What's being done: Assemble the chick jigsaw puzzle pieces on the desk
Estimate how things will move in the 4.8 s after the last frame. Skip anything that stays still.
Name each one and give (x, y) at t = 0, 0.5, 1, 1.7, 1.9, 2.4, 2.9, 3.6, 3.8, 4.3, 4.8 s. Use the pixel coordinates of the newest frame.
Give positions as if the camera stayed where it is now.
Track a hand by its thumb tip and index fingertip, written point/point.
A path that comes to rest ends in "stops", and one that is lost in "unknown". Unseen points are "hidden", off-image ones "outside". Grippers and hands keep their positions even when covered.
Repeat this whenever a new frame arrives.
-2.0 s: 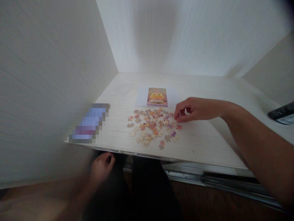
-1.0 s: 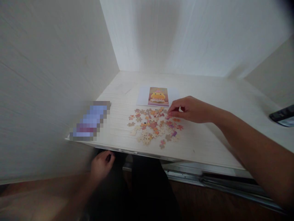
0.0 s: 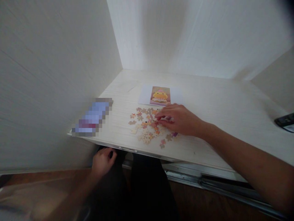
right hand: (160, 121)/(156, 120) (168, 117)/(164, 117) (168, 127)/(164, 127) (172, 121)/(171, 119) (171, 122)/(168, 120) (169, 128)/(168, 127) (168, 126)/(166, 126) (171, 123)/(169, 122) (173, 129)/(168, 129) (173, 125)/(172, 127) (174, 136)/(173, 135)

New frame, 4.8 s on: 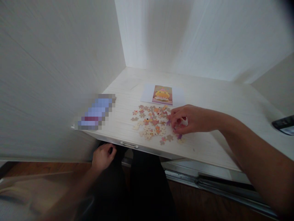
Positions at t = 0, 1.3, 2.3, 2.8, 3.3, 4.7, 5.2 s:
purple jigsaw piece: (179, 136) (179, 138) (179, 138) (179, 138) (179, 138) (183, 142) hidden
right hand: (176, 133)/(175, 132) (176, 127)/(176, 127) (166, 126)/(162, 128) (167, 130)/(165, 131) (166, 127)/(163, 130) (178, 140)/(175, 138) (158, 134)/(156, 134)

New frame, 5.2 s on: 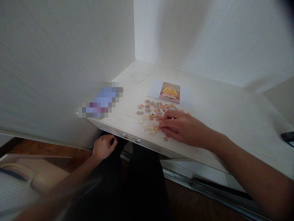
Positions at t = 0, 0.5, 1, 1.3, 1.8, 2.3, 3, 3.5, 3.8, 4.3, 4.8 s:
loose chick jigsaw pieces: (156, 118) (156, 118) (156, 110) (155, 110) (147, 107) (144, 111) (152, 126) (154, 129) (154, 130) (153, 127) (154, 124)
left hand: (116, 140)/(115, 142) (116, 140)/(115, 142) (117, 140)/(116, 142) (118, 139)/(116, 141) (119, 140)/(116, 140) (118, 140)/(116, 141) (116, 141)/(115, 143) (116, 141)/(115, 143) (116, 141)/(115, 143) (116, 142)/(115, 144) (121, 153)/(123, 152)
right hand: (163, 130)/(160, 130) (165, 130)/(162, 131) (152, 137)/(148, 134) (151, 134)/(145, 131) (144, 126)/(140, 125) (144, 128)/(144, 130) (152, 122)/(147, 122) (150, 126)/(145, 126) (148, 122)/(146, 123) (152, 122)/(150, 123) (148, 115)/(146, 114)

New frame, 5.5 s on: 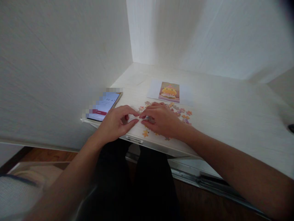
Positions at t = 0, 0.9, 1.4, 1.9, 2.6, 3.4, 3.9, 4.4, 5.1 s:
loose chick jigsaw pieces: (170, 110) (165, 123) (167, 122) (168, 121) (168, 122) (168, 122) (168, 122) (168, 121) (169, 123)
left hand: (139, 122)/(140, 117) (135, 119)/(139, 118) (148, 120)/(152, 117) (158, 130)/(162, 128) (156, 125)/(159, 119) (159, 127)/(161, 113) (163, 134)/(160, 112) (163, 134)/(161, 117) (164, 130)/(161, 112)
right hand: (143, 122)/(140, 119) (172, 112)/(169, 112) (174, 114)/(170, 112) (167, 111)/(165, 109) (164, 111)/(161, 109) (166, 111)/(166, 110) (168, 106)/(165, 104) (169, 108)/(166, 107) (165, 116)/(162, 108)

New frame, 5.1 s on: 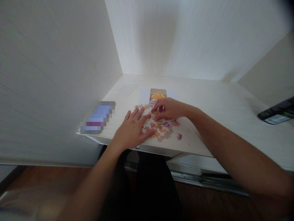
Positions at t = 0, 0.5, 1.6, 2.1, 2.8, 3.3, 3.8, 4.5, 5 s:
left hand: (155, 132)/(152, 116) (154, 136)/(155, 125) (150, 130)/(151, 118) (149, 126)/(149, 117) (151, 128)/(149, 118) (142, 115)/(145, 109) (142, 117)/(148, 113) (140, 115)/(144, 112) (139, 116)/(144, 112)
right hand: (155, 120)/(152, 113) (157, 117)/(153, 113) (154, 109)/(152, 107) (155, 112)/(153, 110) (155, 109)/(151, 109) (155, 109)/(154, 111) (155, 108)/(153, 110) (150, 115)/(146, 115) (149, 115)/(145, 115)

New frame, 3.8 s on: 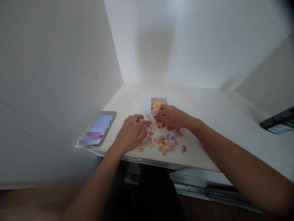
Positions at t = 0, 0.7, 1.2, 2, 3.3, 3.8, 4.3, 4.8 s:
left hand: (145, 128)/(151, 123) (142, 126)/(147, 123) (141, 127)/(146, 122) (142, 127)/(146, 123) (138, 129)/(146, 121) (136, 126)/(144, 119) (137, 127)/(145, 121) (138, 126)/(146, 120)
right hand: (157, 119)/(155, 120) (153, 125)/(148, 125) (152, 125)/(147, 125) (152, 130)/(150, 129) (167, 130)/(165, 124) (177, 133)/(172, 126) (173, 134)/(173, 131) (174, 131)/(174, 127)

